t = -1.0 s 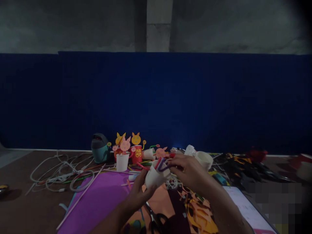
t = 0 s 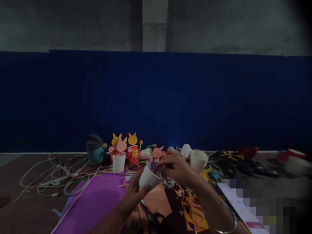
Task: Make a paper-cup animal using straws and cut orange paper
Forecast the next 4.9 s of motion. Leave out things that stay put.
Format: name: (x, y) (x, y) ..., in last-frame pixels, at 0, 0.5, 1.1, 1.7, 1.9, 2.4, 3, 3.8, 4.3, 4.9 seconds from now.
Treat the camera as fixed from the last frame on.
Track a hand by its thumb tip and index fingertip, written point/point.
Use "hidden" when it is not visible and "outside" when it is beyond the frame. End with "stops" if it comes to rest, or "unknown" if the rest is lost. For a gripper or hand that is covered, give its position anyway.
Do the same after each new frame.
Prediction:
left hand: (148, 183)/(147, 169) (148, 182)/(148, 169) (160, 194)/(157, 176) (155, 189)/(154, 174) (157, 193)/(157, 173) (156, 193)/(151, 175) (157, 194)/(153, 171) (157, 194)/(155, 173) (154, 186)/(150, 173) (152, 185)/(151, 170)
right hand: (159, 169)/(153, 169) (154, 172)/(148, 172) (156, 176)/(153, 175) (154, 171)/(159, 174) (158, 178)/(157, 181) (154, 172)/(155, 175) (159, 177)/(156, 177) (162, 184)/(158, 185) (159, 171)/(159, 173) (169, 169)/(169, 172)

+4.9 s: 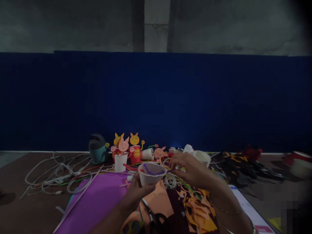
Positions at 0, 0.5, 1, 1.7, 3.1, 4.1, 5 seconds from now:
white paper cup with straws: (151, 176) (157, 180) (159, 182) (149, 172) (150, 178) (156, 182) (149, 171)
left hand: (155, 185)/(153, 170) (162, 195)/(158, 181) (161, 198)/(164, 180) (153, 181)/(159, 177) (153, 193)/(155, 174) (159, 200)/(162, 189) (156, 179)/(153, 168)
right hand: (172, 169)/(172, 172) (163, 166)/(160, 152) (162, 165)/(159, 165) unknown

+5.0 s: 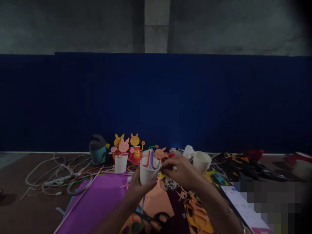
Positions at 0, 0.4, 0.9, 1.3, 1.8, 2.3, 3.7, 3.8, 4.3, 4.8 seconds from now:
white paper cup with straws: (149, 172) (152, 179) (153, 177) (155, 180) (155, 180) (155, 184) (151, 178) (152, 178) (142, 164) (142, 160)
left hand: (157, 181)/(153, 169) (163, 194)/(158, 182) (162, 190)/(158, 179) (164, 193)/(159, 168) (164, 194)/(160, 170) (164, 202)/(159, 170) (153, 186)/(154, 178) (153, 185)/(154, 178) (148, 166)/(148, 162) (146, 158)/(147, 156)
right hand: (162, 170)/(162, 175) (160, 174)/(159, 178) (163, 168)/(159, 168) (160, 174)/(155, 174) (156, 178)/(150, 175) (159, 185)/(158, 186) (156, 167)/(153, 165) (158, 161)/(156, 163) (171, 152)/(168, 151) (150, 190)/(147, 195)

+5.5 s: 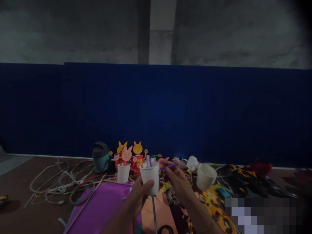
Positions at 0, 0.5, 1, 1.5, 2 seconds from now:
white paper cup with straws: (150, 179) (155, 185) (157, 183) (161, 211) (156, 203)
left hand: (153, 179)/(155, 171) (159, 192)/(161, 185) (142, 169)/(147, 166) (158, 182)/(155, 196) (157, 177)/(156, 174)
right hand: (165, 167)/(162, 164) (170, 167)/(164, 166) (173, 166)/(165, 167) (162, 184)/(168, 199) (159, 179)/(159, 182)

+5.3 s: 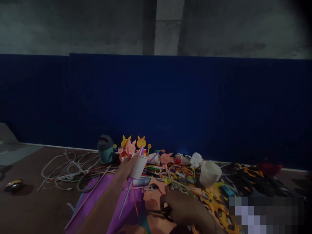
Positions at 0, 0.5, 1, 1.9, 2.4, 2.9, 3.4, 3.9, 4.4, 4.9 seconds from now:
white paper cup with straws: hidden (139, 168) (139, 169) (145, 169) (146, 171) (145, 169) (147, 172) (122, 200) (120, 197) (120, 197)
black-handled scissors: (163, 211) (168, 175) (169, 175) (160, 197) (160, 199) (161, 201) (168, 198) (172, 186) (168, 174) (170, 175)
orange paper sheet: (156, 203) (156, 203) (156, 203) (156, 203) (156, 203) (156, 203) (156, 203) (156, 203) (162, 204) (168, 216)
right hand: (173, 215)/(161, 211) (163, 178)/(163, 174) (161, 178)/(163, 178) (157, 215)/(155, 204) (158, 219)/(156, 206) (163, 223)/(160, 206) (172, 200)/(169, 192) (176, 190)/(172, 186) (174, 181)/(171, 176) (166, 176)/(166, 174)

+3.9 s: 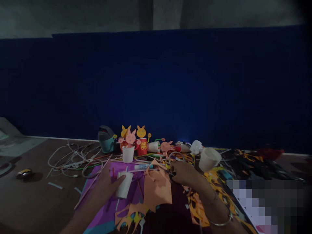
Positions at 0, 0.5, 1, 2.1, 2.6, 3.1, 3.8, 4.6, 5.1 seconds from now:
black-handled scissors: (171, 172) (168, 161) (169, 162) (153, 168) stops
small round silver ring: hidden hidden hidden (174, 168) (163, 196) (161, 197) (163, 201) (163, 200) (163, 198)
orange paper sheet: (157, 189) (161, 189) (167, 199) (167, 206) (166, 221) (167, 212) stops
left hand: (123, 174)/(116, 163) (165, 223)/(164, 203) (168, 221)/(165, 216) (168, 233)/(167, 222) (156, 210)/(164, 197) (160, 208)/(166, 198) (159, 209)/(165, 193) (161, 217)/(165, 212) (154, 212)/(164, 199)
right hand: (175, 176)/(172, 172) (173, 167)/(171, 162) (166, 162)/(166, 161) (176, 173)/(171, 162) (162, 207)/(154, 181) (170, 165)/(169, 167) (186, 157)/(186, 154) (184, 151)/(184, 152) (177, 157)/(174, 159)

